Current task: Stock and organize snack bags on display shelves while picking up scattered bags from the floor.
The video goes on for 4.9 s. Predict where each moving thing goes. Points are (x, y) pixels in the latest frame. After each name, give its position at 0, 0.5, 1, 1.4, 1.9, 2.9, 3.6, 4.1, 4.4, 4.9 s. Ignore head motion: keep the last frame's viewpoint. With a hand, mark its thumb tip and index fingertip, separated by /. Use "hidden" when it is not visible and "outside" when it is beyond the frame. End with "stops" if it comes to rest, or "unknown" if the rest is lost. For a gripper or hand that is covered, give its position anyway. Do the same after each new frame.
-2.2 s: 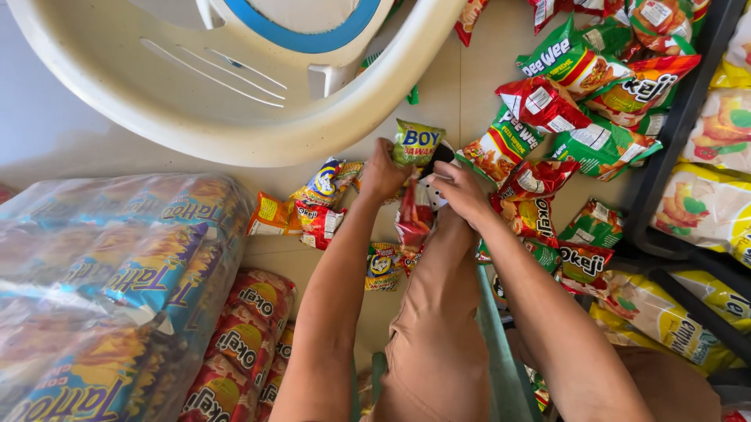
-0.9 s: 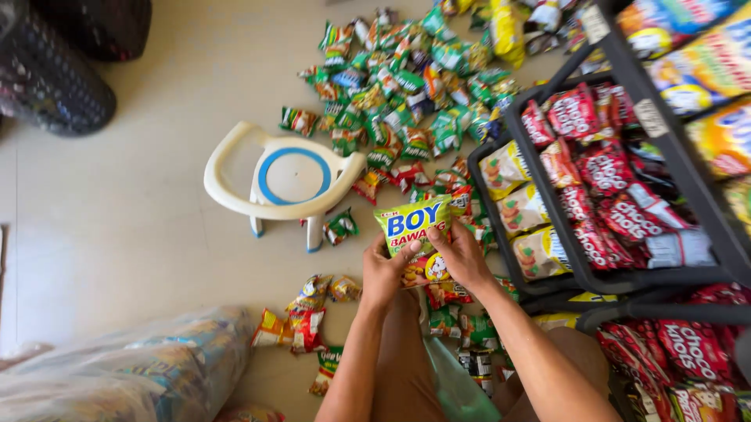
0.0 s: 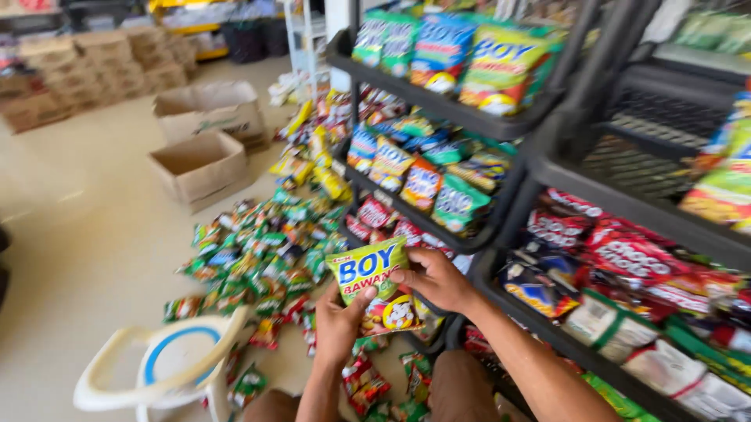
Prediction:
light green Boy Bawang snack bag: (375, 287) (561, 226) outside outside outside outside (727, 196) hidden hidden hidden
left hand: (373, 289)/(370, 278) (536, 226)/(525, 204) (746, 188)/(727, 141) (724, 204)/(709, 179) (725, 212)/(711, 178) (700, 205)/(668, 206) (497, 255)/(501, 233) (395, 283)/(397, 277) (346, 304)/(347, 301) (292, 347)/(292, 348)
right hand: (393, 277)/(389, 270) (563, 234)/(562, 205) outside outside (741, 207)/outside (674, 254)/(731, 189) (663, 265)/(686, 232) (412, 292)/(407, 273) (381, 300)/(375, 284) (361, 314)/(357, 305)

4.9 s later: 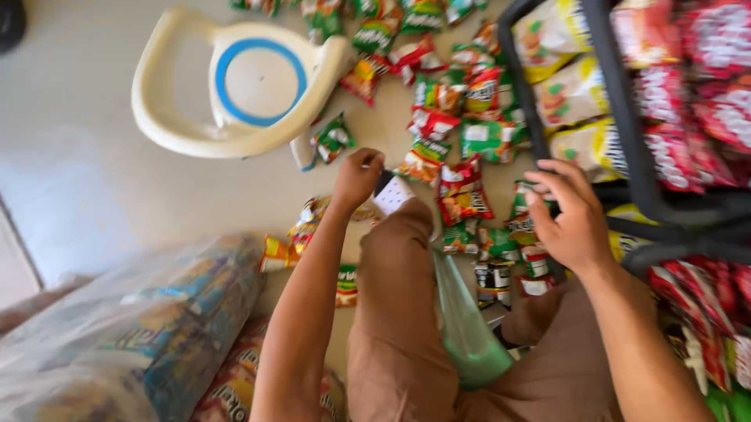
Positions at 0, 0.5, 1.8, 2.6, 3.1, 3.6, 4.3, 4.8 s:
orange Ding Dong snack bag: (364, 212) (364, 212) (386, 166) (415, 207) (441, 261) outside outside hidden
left hand: (384, 162)/(383, 160) (355, 248)/(354, 249) (356, 176)/(345, 172) (357, 238)/(364, 212) (404, 318)/(400, 263) outside outside unknown
right hand: (531, 197)/(531, 177) (410, 150)/(407, 141) (383, 157)/(383, 154) (429, 200)/(420, 194) (530, 305)/(503, 255) outside unknown

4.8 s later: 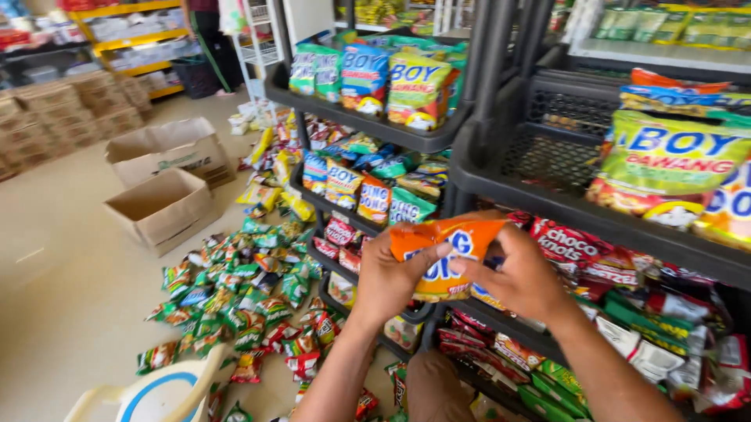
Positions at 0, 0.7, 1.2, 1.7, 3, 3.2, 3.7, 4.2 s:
orange Ding Dong snack bag: (444, 257) (587, 92) (592, 91) (605, 134) (604, 141) (599, 139) (597, 124) hidden
left hand: (443, 249)/(439, 246) (580, 114)/(571, 81) (580, 110)/(556, 91) (587, 160)/(582, 141) (585, 176)/(572, 165) (584, 180)/(574, 163) (559, 151)/(545, 147) (478, 191)/(467, 187)
right hand: (458, 264)/(458, 226) (620, 81)/(627, 81) (632, 69)/(634, 56) (644, 83)/(622, 86) (629, 111)/(605, 120) (615, 117)/(593, 117) (615, 117)/(595, 105) (482, 168)/(466, 155)

